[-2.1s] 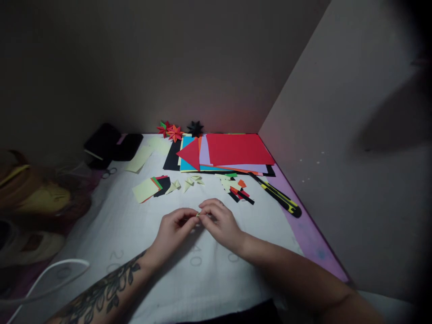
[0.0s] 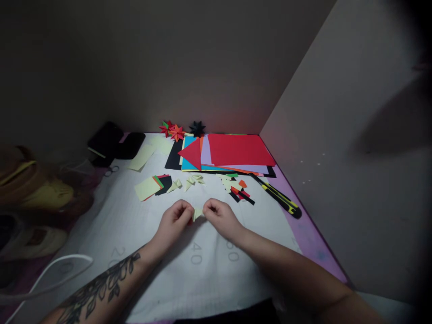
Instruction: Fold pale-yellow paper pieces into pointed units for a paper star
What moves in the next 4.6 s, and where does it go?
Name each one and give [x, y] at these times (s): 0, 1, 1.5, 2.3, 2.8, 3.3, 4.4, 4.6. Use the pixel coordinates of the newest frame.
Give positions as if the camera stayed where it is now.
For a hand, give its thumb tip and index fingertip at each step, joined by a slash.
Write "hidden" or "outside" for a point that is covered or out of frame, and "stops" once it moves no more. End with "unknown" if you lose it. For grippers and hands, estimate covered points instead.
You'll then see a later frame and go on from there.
folded pale-yellow pointed unit: [198, 213] [198, 220] [198, 218] [204, 204] hidden hidden [209, 179] [209, 179]
left hand: [193, 209]/[192, 216] [196, 211]/[195, 214] [197, 213]/[196, 221] [198, 221]/[197, 228] [189, 217]/[190, 222] [189, 219]/[191, 224] [152, 191]/[153, 192] [152, 193]/[155, 190]
right hand: [204, 211]/[206, 215] [202, 214]/[204, 210] [200, 217]/[205, 212] [209, 202]/[217, 198] [213, 177]/[209, 177] [198, 179]/[197, 182] [197, 221]/[193, 222] [197, 222]/[193, 223]

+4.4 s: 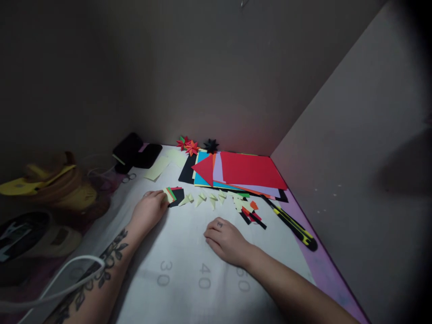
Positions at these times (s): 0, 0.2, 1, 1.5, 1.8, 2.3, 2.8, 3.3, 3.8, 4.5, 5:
pale-yellow paper square: [167, 195] [168, 195] [161, 196] [155, 192] [155, 192] [194, 210] [202, 223] [205, 222] [206, 224] [206, 228] [206, 229]
small stack of yellow, orange and green paper squares: [170, 194] [170, 194] [169, 195] [161, 189] [161, 189] [155, 194] stops
left hand: [166, 202]/[167, 202] [166, 203]/[169, 201] [165, 202]/[162, 194] [158, 197]/[151, 185] [157, 197]/[151, 184] [189, 212]/[187, 198] [199, 221]/[198, 215] [200, 224]/[202, 220] [204, 228]/[200, 234] [203, 230]/[197, 239] [204, 231]/[197, 239]
right hand: [208, 239]/[204, 240] [208, 239]/[204, 240] [208, 238]/[204, 239] [208, 239]/[204, 239] [208, 239]/[204, 239] [211, 229]/[201, 218] [213, 225]/[209, 226] [213, 218]/[217, 222] [212, 221]/[216, 225] [210, 223]/[215, 226] [210, 222]/[216, 222]

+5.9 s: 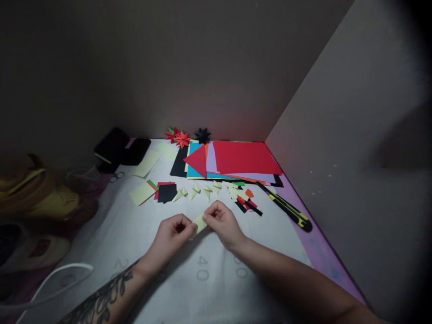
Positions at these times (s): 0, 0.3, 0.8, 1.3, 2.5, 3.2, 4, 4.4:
pale-yellow paper square: [200, 223] [199, 223] [199, 221] [199, 217] [201, 220] [201, 221] [201, 214] [198, 213]
left hand: [196, 225]/[190, 234] [196, 224]/[191, 233] [196, 225]/[194, 227] [196, 221]/[190, 227] [195, 221]/[186, 229] [194, 220]/[180, 229] [198, 222]/[191, 220] [195, 219]/[188, 216]
right hand: [202, 216]/[208, 215] [203, 216]/[207, 212] [204, 215]/[205, 217] [208, 211]/[210, 214] [208, 214]/[211, 218] [207, 215]/[211, 220] [197, 220]/[197, 220] [215, 203]/[215, 210]

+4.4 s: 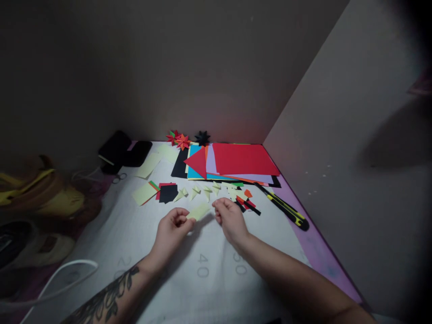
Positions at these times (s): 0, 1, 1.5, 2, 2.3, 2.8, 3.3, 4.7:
pale-yellow paper square: [198, 212] [198, 213] [198, 216] [190, 227] [192, 226] [197, 236] [191, 215] [194, 216]
left hand: [196, 217]/[189, 216] [198, 221]/[192, 214] [203, 226]/[198, 218] [191, 214]/[188, 222] [194, 216]/[190, 224] [195, 221]/[194, 226] [184, 206]/[184, 211] [188, 220]/[187, 208]

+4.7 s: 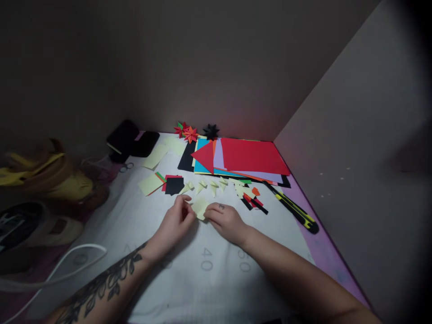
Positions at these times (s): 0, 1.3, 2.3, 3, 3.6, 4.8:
left hand: [194, 212]/[193, 201] [200, 231]/[206, 229] [199, 232]/[205, 230] [199, 232]/[207, 227] [198, 232]/[206, 228] [191, 218]/[197, 215]
right hand: [209, 217]/[201, 221] [211, 212]/[210, 216] [213, 213]/[213, 218] [213, 213]/[214, 218] [213, 213]/[213, 217] [217, 222]/[204, 220]

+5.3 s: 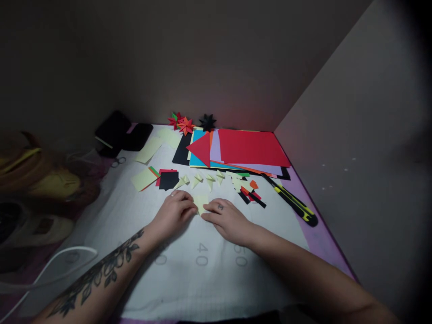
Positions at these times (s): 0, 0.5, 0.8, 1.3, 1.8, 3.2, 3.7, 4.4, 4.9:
pale-yellow paper square: [200, 204] [202, 203] [202, 203] [202, 203] [200, 203] [199, 205] [204, 217] [201, 201] [206, 205]
left hand: [195, 208]/[197, 211] [198, 205]/[195, 208] [198, 204]/[194, 209] [196, 204]/[193, 206] [192, 204]/[193, 191] [190, 201]/[196, 198] [201, 211]/[198, 206] [191, 205]/[195, 201] [198, 212]/[197, 209]
right hand: [214, 220]/[201, 219] [212, 220]/[200, 217] [211, 220]/[199, 219] [209, 221]/[199, 219] [209, 222]/[199, 218] [214, 212]/[207, 212] [207, 213]/[206, 205] [216, 202]/[210, 200] [209, 210]/[207, 207]

